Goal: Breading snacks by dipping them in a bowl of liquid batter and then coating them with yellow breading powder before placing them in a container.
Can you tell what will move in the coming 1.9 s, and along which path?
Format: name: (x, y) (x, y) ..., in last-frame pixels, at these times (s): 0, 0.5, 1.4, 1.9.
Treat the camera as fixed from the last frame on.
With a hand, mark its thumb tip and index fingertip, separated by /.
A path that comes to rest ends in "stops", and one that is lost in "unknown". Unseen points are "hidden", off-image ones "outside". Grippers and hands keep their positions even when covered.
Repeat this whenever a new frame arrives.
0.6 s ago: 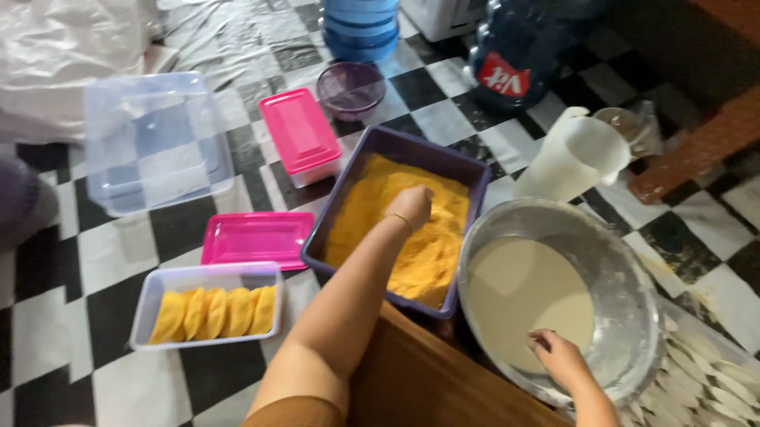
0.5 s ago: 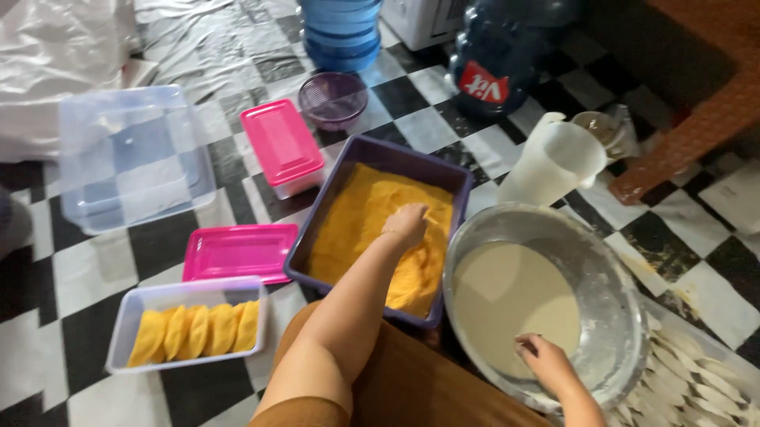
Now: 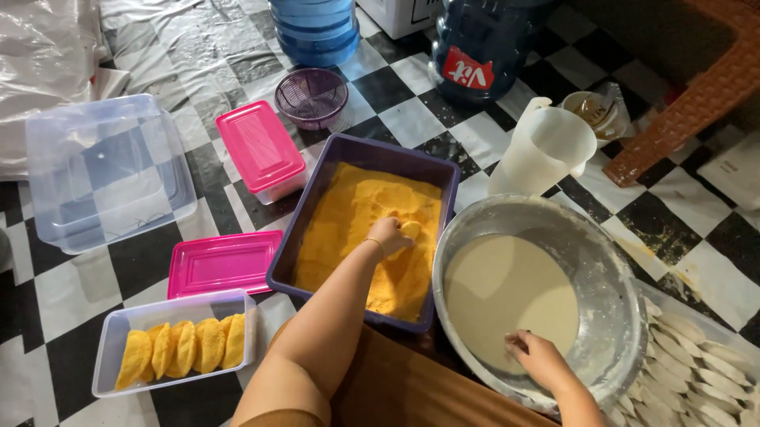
yellow breaded snack: (411, 230) (378, 203) (266, 222) (234, 325)
left hand: (411, 243)/(402, 235) (386, 212)/(382, 204) (271, 246)/(263, 224) (240, 334)/(228, 324)

